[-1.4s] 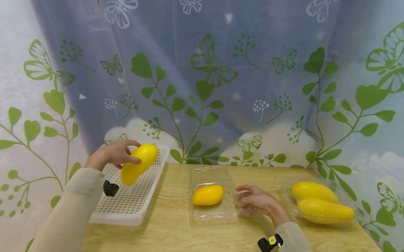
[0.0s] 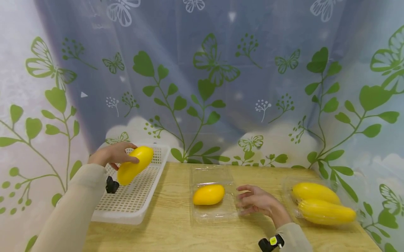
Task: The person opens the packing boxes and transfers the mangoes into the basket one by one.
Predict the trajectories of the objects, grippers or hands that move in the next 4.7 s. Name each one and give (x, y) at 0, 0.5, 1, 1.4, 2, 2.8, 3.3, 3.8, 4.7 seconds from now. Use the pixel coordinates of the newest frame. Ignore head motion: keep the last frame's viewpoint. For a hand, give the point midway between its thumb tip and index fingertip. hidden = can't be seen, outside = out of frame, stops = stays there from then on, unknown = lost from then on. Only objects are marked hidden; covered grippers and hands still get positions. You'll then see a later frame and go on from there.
large yellow mango: (136, 165) (135, 166) (132, 168) (129, 170) (128, 171) (127, 172) (126, 172) (124, 172) hidden
left hand: (142, 153) (141, 155) (139, 156) (136, 158) (134, 158) (132, 160) (130, 159) (128, 159) (168, 141)

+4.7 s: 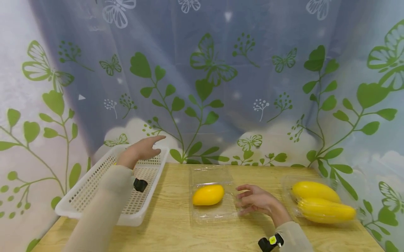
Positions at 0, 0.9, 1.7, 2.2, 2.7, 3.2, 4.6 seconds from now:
left hand: (166, 142) (202, 164) (217, 178) (218, 185) (214, 189) (213, 190) (217, 193)

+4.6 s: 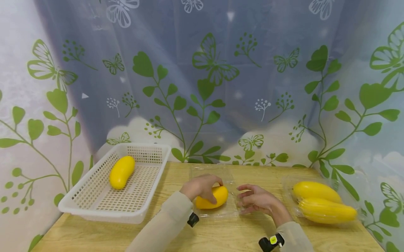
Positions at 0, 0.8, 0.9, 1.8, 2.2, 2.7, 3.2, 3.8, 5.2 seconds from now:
small orange-yellow mango: (211, 197) (211, 193) (211, 192) (208, 185) (203, 181) (194, 172) (183, 166) (171, 161) (151, 159)
left hand: (218, 192) (217, 186) (217, 186) (214, 178) (210, 174) (201, 166) (191, 160) (179, 155) (161, 153)

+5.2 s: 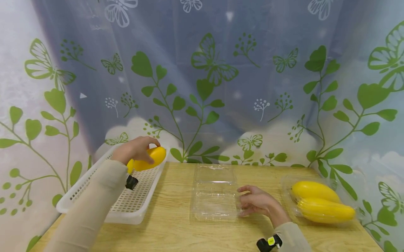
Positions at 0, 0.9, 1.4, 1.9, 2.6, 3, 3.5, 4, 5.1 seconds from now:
small orange-yellow mango: (150, 159) (144, 163) (144, 165) (145, 168) (145, 172) (145, 171) (146, 169) stops
left hand: (160, 153) (154, 158) (154, 161) (154, 164) (154, 167) (154, 167) (154, 165) (156, 160) (176, 153)

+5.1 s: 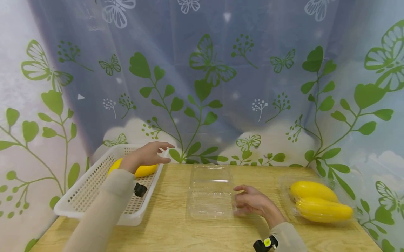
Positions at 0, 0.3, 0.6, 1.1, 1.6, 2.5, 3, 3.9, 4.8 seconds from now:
open clear plastic clamshell box: (210, 192) (209, 191) (209, 191) (209, 190) (209, 190) (205, 188) (204, 187) (201, 185) (199, 182)
left hand: (174, 153) (184, 164) (189, 172) (192, 181) (188, 185) (183, 186) (183, 184) (185, 182) (192, 168)
right hand: (232, 191) (232, 189) (231, 190) (231, 189) (230, 189) (227, 188) (226, 188) (224, 185) (233, 179)

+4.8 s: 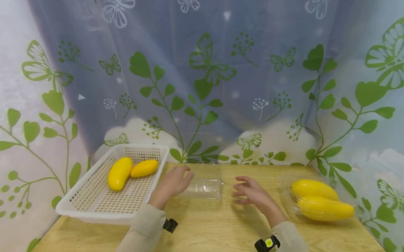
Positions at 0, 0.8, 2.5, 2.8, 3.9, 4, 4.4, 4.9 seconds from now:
closed clear box of two mangoes: (319, 200) (319, 200) (310, 198) (302, 198) (269, 194) (269, 194) (266, 195) (260, 192)
left hand: (193, 168) (234, 170) (279, 189) (272, 187) (239, 185) (239, 185) (239, 183) (240, 188)
right hand: (234, 179) (269, 172) unknown

